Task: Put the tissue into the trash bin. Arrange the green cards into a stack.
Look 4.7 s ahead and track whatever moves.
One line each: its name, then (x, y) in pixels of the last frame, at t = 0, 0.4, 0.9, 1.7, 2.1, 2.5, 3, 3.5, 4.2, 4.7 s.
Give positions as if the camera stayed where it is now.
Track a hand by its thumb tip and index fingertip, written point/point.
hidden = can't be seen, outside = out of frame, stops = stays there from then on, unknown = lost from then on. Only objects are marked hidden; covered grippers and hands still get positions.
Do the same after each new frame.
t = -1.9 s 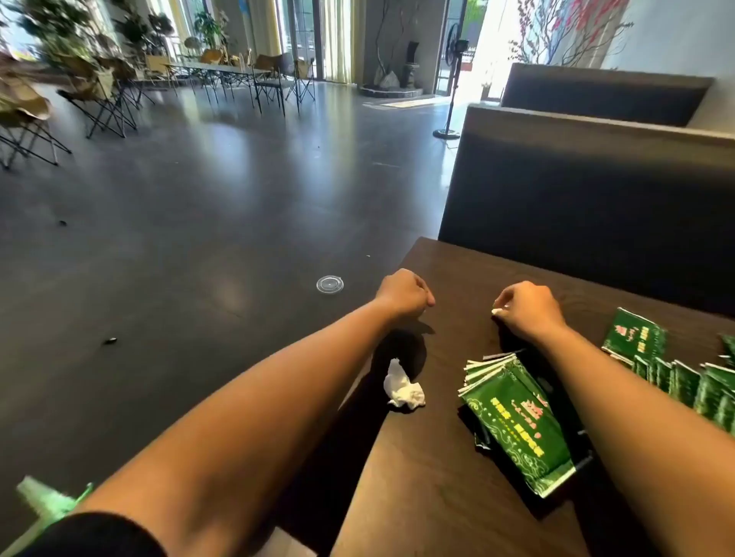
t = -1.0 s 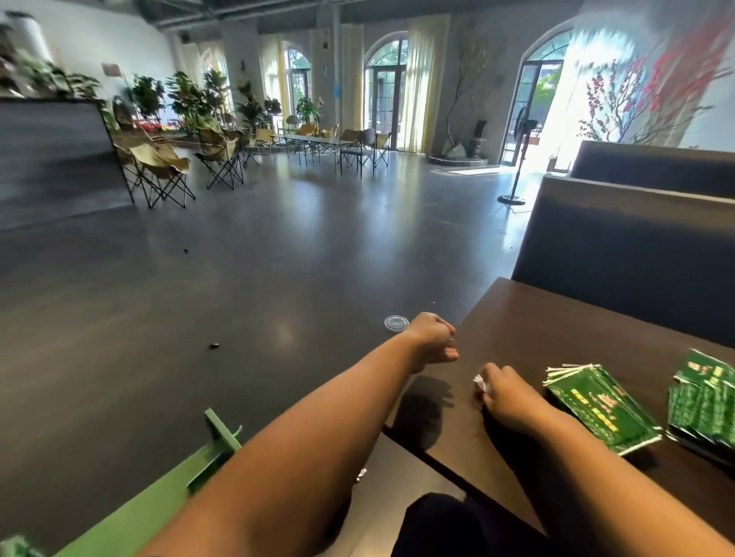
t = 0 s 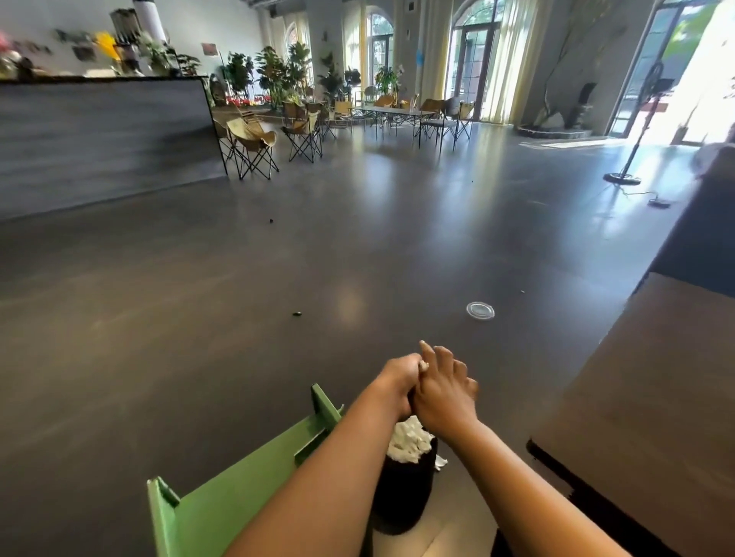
crumpled white tissue: (423, 365) (403, 380) (418, 411) hidden hidden hidden hidden hidden hidden hidden
left hand: (425, 365)/(441, 371) (396, 353)/(400, 371) (425, 404)/(411, 414) (397, 419)/(407, 425) (387, 410)/(400, 419) (386, 341)/(398, 357) (527, 291)/(541, 313) outside outside outside
right hand: (412, 375)/(422, 340) (423, 389)/(427, 390) (444, 429)/(437, 432) (447, 429)/(438, 432) (439, 425)/(432, 427) (419, 378)/(409, 376) (574, 332)/(559, 328) outside outside outside

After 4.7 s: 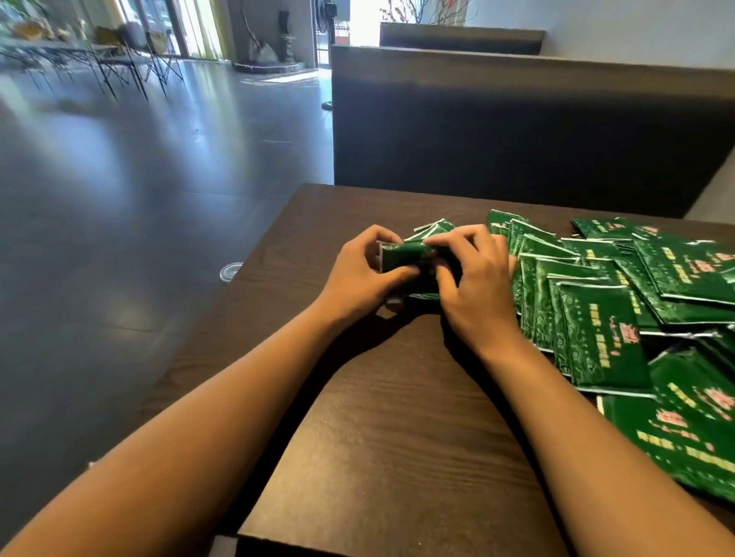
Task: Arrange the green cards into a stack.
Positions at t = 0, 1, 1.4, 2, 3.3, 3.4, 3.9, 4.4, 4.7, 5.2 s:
stack of green packets: (408, 256) (350, 249) (357, 259) (399, 275) (362, 258) (360, 260) (391, 273) (371, 260) (374, 259) (368, 258)
green packet: hidden (439, 270) (429, 265) (401, 277) (361, 258) (359, 261) hidden hidden hidden hidden
green packet: hidden hidden (429, 290) hidden (433, 275) (431, 269) (392, 277) (371, 261) (373, 261) (367, 259)
green packet: hidden hidden hidden hidden hidden hidden hidden (445, 252) (445, 252) (443, 269)
left hand: (413, 268)/(401, 251) (335, 243)/(329, 225) (342, 242)/(346, 233) (388, 271)/(387, 233) (347, 251)/(339, 224) (347, 252)/(341, 226) (385, 272)/(372, 231) (365, 257)/(349, 222) (363, 261)/(353, 225) (359, 260)/(347, 222)
right hand: (440, 261)/(430, 237) (446, 286)/(461, 245) (454, 268)/(452, 258) (412, 280)/(425, 239) (449, 276)/(451, 254) (458, 265)/(451, 251) (415, 285)/(423, 231) (445, 268)/(459, 235) (428, 288)/(450, 268) (427, 292)/(458, 255)

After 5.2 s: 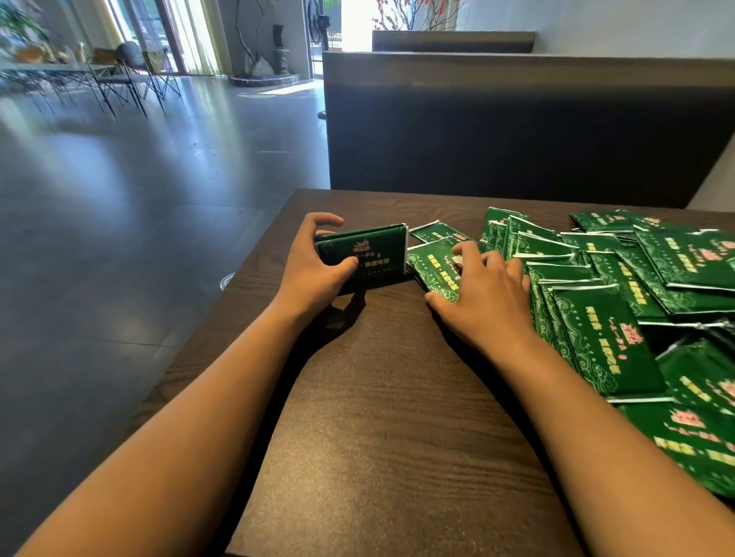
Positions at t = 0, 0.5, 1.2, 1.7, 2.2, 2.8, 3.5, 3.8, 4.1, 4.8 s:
stack of green packets: (362, 258) (360, 259) (378, 268) (378, 267) (343, 252) (345, 252) (349, 260) (367, 252) (385, 263) (358, 257)
green packet: (441, 268) (444, 278) (401, 278) (379, 272) (343, 256) (345, 255) (342, 264) hidden hidden hidden
green packet: (436, 233) (436, 233) (436, 233) (430, 244) (424, 253) (417, 267) (407, 252) (378, 282) (383, 278) (360, 261)
left hand: (354, 262)/(340, 224) (347, 260)/(337, 225) (356, 237)/(360, 236) (363, 264)/(357, 229) (337, 257)/(321, 217) (335, 255)/(319, 220) (330, 229)/(328, 223) (375, 262)/(348, 222) (379, 264)/(358, 214) (356, 263)/(329, 215)
right hand: (426, 292)/(456, 253) (457, 282)/(477, 222) (427, 273)/(421, 239) (407, 276)/(429, 219) (418, 289)/(437, 261) (408, 287)/(443, 271) (442, 251)/(438, 231) (402, 283)/(403, 232) (414, 272)/(428, 206) (434, 269)/(442, 228)

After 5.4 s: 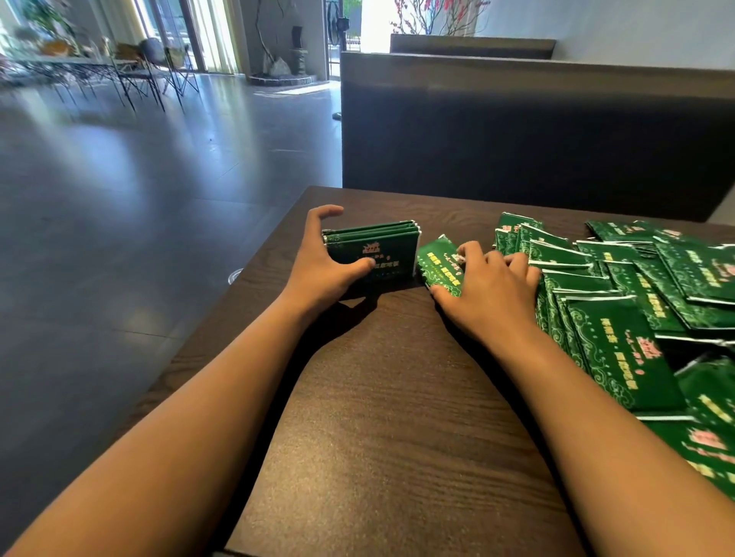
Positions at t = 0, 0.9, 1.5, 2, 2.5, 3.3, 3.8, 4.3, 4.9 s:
stack of green packets: (372, 256) (369, 256) (367, 248) (388, 258) (367, 251) (369, 250) (390, 256) (404, 264) (412, 269)
green packet: (446, 266) (458, 245) (395, 255) (382, 257) (369, 249) (370, 252) hidden hidden hidden
green packet: hidden (438, 269) (438, 269) (438, 269) (438, 269) (430, 274) (396, 279) (404, 276) (413, 280)
left hand: (370, 263)/(344, 213) (366, 261)/(345, 213) (382, 236)/(344, 204) (381, 272)/(364, 212) (372, 261)/(336, 205) (372, 256)/(335, 201) (400, 288)/(362, 209) (407, 291)/(372, 209) (419, 295)/(401, 232)
right hand: (432, 284)/(464, 256) (452, 276)/(485, 221) (441, 265)/(428, 239) (408, 268)/(428, 207) (443, 278)/(461, 237) (437, 287)/(453, 241) (413, 280)/(398, 257) (418, 268)/(437, 219) (431, 303)/(443, 240)

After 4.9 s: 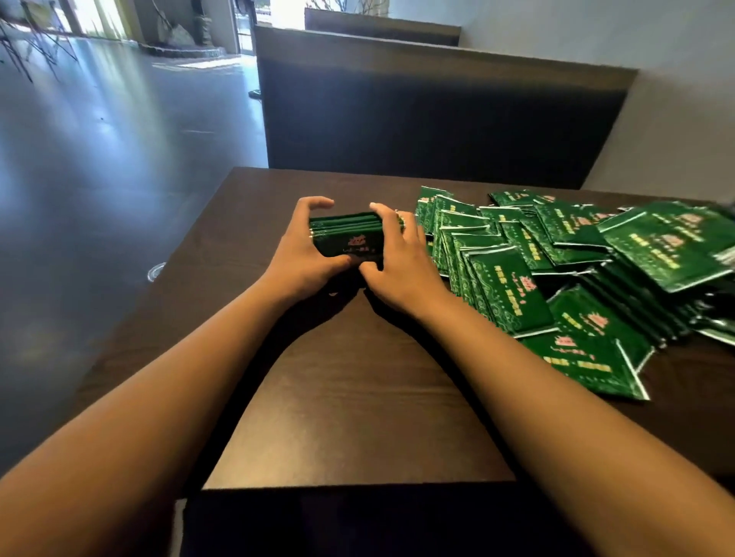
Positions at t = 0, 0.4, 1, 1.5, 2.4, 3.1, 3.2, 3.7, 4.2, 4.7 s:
stack of green packets: (348, 238) (372, 254) (357, 243) (336, 231) (341, 224) (349, 235) (350, 236) (345, 235) stops
green packet: (349, 246) (374, 264) (359, 249) (339, 238) hidden hidden hidden hidden hidden hidden
green packet: (511, 291) (477, 266) (432, 233) (404, 248) (380, 244) (355, 246) (355, 246) (349, 244) stops
green packet: hidden hidden hidden hidden hidden (404, 249) (404, 249) (414, 265) (413, 266) (417, 260)
left hand: (356, 260)/(335, 205) (366, 270)/(352, 213) (352, 257)/(332, 204) (336, 248)/(311, 198) (358, 227)/(318, 188) (355, 261)/(328, 194) (352, 259)/(329, 196) (347, 238)/(321, 197) (341, 257)/(314, 197) (344, 253)/(310, 192)
right hand: (367, 267)/(373, 210) (456, 270)/(485, 221) (425, 261)/(428, 213) (404, 259)/(405, 219) (400, 246)/(380, 213) (381, 254)/(387, 214) (381, 253)/(388, 214) (399, 263)/(425, 214) (408, 273)/(413, 202) (426, 252)/(424, 196)

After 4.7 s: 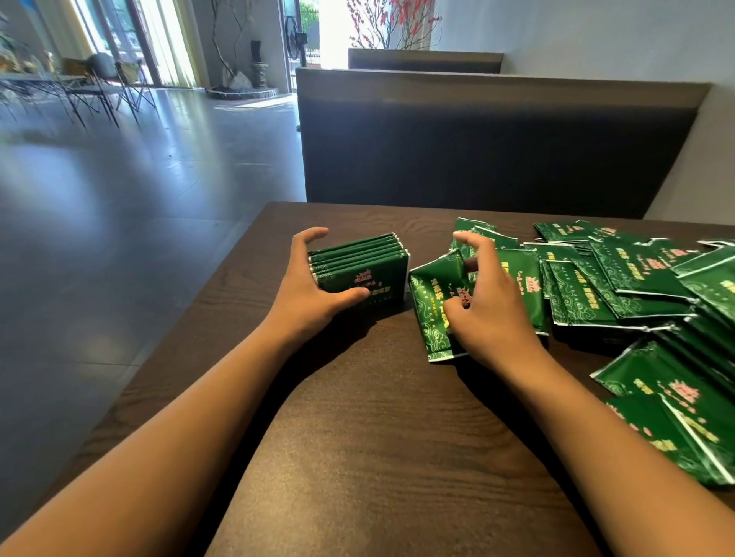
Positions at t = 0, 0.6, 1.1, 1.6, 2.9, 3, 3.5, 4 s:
stack of green packets: (361, 273) (359, 276) (375, 275) (382, 283) (375, 282) (373, 280) (369, 277) (374, 269)
green packet: (444, 307) (438, 261) (387, 310) (393, 305) (379, 296) (377, 294) (374, 290) (382, 282)
green packet: (518, 288) (518, 288) (518, 288) (518, 288) (477, 282) (476, 281) (465, 245) (419, 303)
left hand: (364, 297)/(330, 232) (357, 293)/(334, 239) (362, 285)/(352, 237) (393, 313)/(354, 232) (371, 308)/(347, 238) (370, 306)/(345, 238) (374, 298)/(339, 232) (390, 311)/(348, 226)
right hand: (455, 298)/(453, 236) (459, 268)/(455, 239) (423, 305)/(427, 247) (408, 292)/(438, 235) (459, 311)/(483, 238) (461, 314)/(477, 236) (467, 270)/(486, 221) (414, 304)/(411, 254)

